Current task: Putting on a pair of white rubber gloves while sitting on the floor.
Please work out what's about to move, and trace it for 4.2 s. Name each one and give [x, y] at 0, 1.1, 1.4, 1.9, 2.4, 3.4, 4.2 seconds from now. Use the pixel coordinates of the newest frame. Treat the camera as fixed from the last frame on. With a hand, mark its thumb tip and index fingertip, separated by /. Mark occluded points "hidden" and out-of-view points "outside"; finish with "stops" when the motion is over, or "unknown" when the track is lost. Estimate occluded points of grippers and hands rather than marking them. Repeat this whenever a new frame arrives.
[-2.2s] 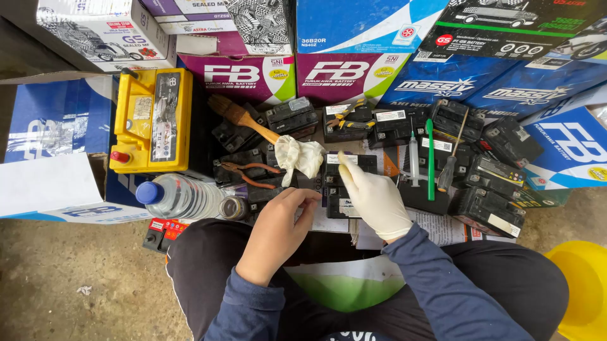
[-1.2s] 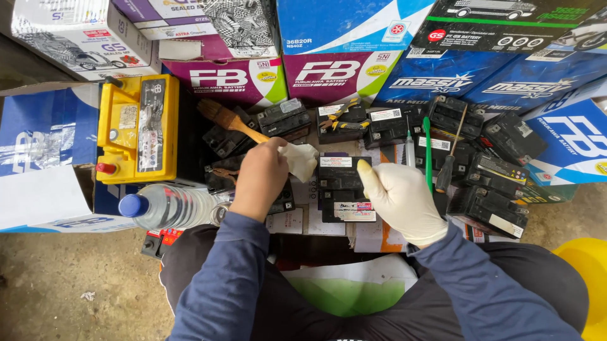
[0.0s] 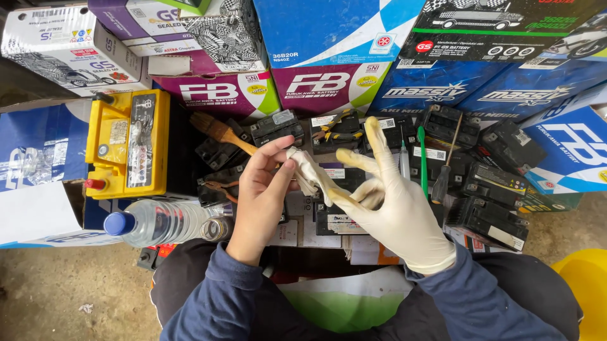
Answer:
white rubber glove: [311, 175] [312, 199] [309, 198] [323, 203] [314, 181] [327, 189] [336, 173]
left hand: [291, 162]/[291, 139] [312, 178]/[316, 178] [313, 181]/[315, 186] [319, 180]/[322, 193] [294, 183]/[307, 146] [321, 183]/[323, 169] [325, 165]/[333, 140]
right hand: [337, 202]/[373, 120] [312, 207]/[311, 156] [311, 203]/[311, 155] [321, 206]/[308, 165] [310, 197]/[324, 156] [341, 176]/[342, 156] [352, 162]/[350, 142]

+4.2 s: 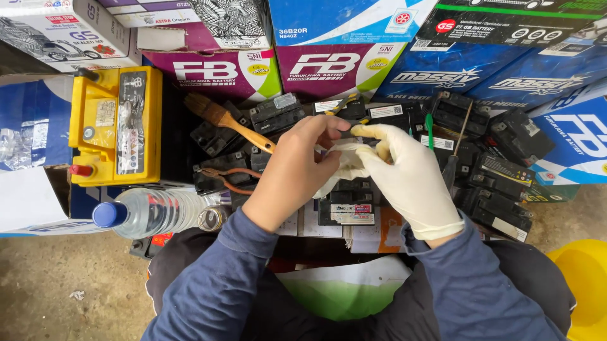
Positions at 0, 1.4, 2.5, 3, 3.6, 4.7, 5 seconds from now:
white rubber glove: [347, 163] [341, 172] [359, 151] [326, 127] [324, 141] [314, 148] [318, 155]
left hand: [334, 154]/[344, 126] [347, 157]/[360, 147] [341, 157]/[348, 146] [329, 138]/[334, 124] [304, 138]/[337, 140] [296, 118]/[336, 110] [298, 135]/[336, 113]
right hand: [363, 151]/[361, 129] [357, 156]/[355, 147] [359, 140]/[355, 128] [343, 159]/[338, 147] [319, 178]/[317, 168] [318, 193]/[310, 188] [381, 162]/[391, 145]

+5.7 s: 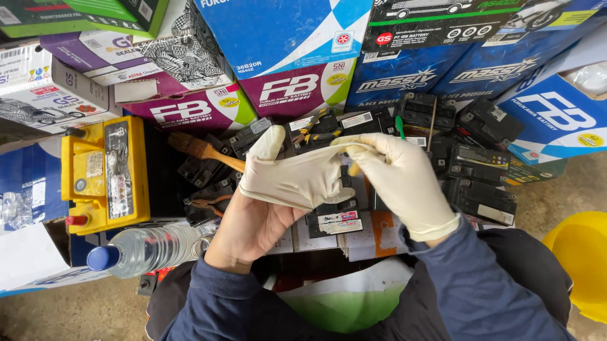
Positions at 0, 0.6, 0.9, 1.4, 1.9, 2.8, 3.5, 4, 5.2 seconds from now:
white rubber glove: [294, 176] [288, 182] [291, 182] [284, 178] [276, 171] [266, 160] [244, 157] [255, 163] [256, 176]
left hand: [260, 158]/[307, 146] [256, 166]/[306, 151] [261, 162]/[316, 152] [253, 163]/[303, 149] [237, 151]/[292, 134] [236, 144]/[278, 136] [208, 137]/[253, 116] [205, 144]/[258, 125] [199, 154]/[271, 136]
right hand: [352, 149]/[340, 142] [341, 175]/[334, 159] [348, 166]/[340, 161] [336, 184]/[327, 176] [363, 151]/[347, 152] [308, 190]/[302, 187] [284, 202]/[280, 202] [280, 212]/[279, 207] [383, 131]/[383, 122]

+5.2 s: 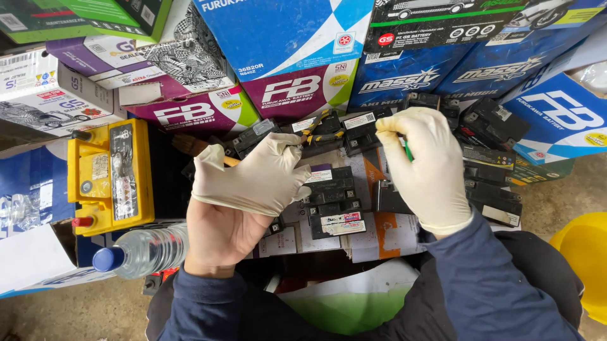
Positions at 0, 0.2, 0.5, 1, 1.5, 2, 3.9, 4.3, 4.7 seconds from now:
white rubber glove: [258, 178] [276, 190] [280, 192] [282, 184] [285, 172] [273, 172] [256, 178] [271, 202] [275, 199]
left hand: [202, 157]/[273, 138] [233, 163]/[305, 151] [244, 171]/[309, 154] [245, 164]/[288, 132] [272, 171]/[287, 133] [290, 163]/[260, 125] [204, 154]/[286, 104] [216, 160]/[322, 134] [218, 156]/[329, 142]
right hand: [385, 132]/[385, 124] [329, 174]/[323, 159] [324, 182]/[324, 169] [340, 165]/[341, 160] [287, 211]/[288, 199] [299, 222]/[307, 227] [277, 236]/[250, 221] [338, 162]/[328, 141] [351, 160]/[345, 152]

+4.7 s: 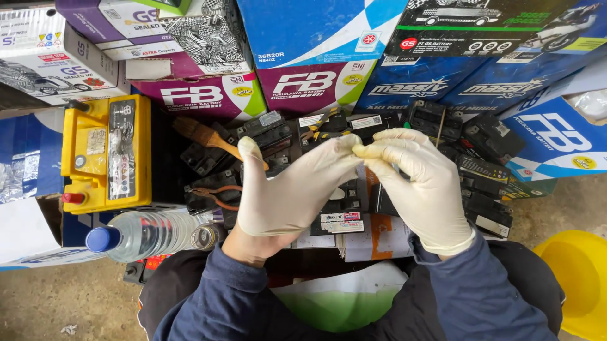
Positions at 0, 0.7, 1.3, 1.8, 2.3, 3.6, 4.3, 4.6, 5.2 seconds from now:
white rubber glove: [289, 189] [282, 189] [274, 186] [267, 176] [285, 170] [275, 182] [276, 183] [260, 180] [283, 198]
left hand: [239, 139]/[350, 137] [216, 138]/[353, 127] [202, 137]/[328, 118] [204, 137]/[311, 111] [267, 131]/[314, 115] [211, 138]/[322, 109] [221, 131]/[343, 123] [212, 116]/[339, 111] [243, 150]/[345, 148]
right hand: [368, 158]/[364, 149] [377, 152]/[368, 147] [365, 165]/[357, 156] [361, 163]/[357, 154] [296, 219]/[291, 219] [353, 164]/[356, 135] [390, 140]/[383, 130] [392, 139]/[382, 131] [357, 167]/[358, 156]

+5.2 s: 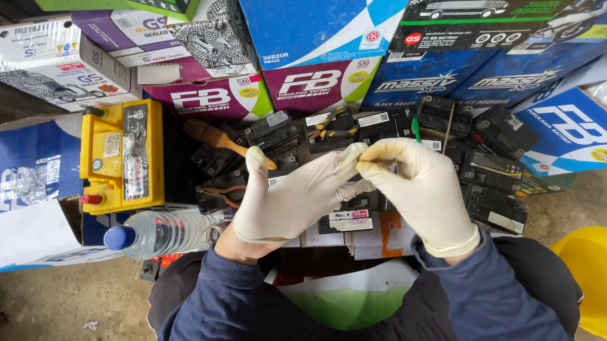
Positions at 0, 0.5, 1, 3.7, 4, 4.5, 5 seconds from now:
white rubber glove: [289, 199] [286, 193] [302, 196] [285, 170] [254, 167] [264, 189] [263, 191]
left hand: [250, 152]/[350, 147] [233, 148]/[344, 142] [263, 151]/[361, 154] [295, 156]/[299, 137] [221, 135]/[254, 136] [210, 149]/[297, 115] [188, 148]/[302, 123]
right hand: [363, 166]/[364, 155] [362, 176]/[354, 154] [376, 176]/[364, 172] [310, 215]/[300, 218] [300, 230]/[296, 216] [341, 176]/[331, 160] [377, 150]/[363, 152]

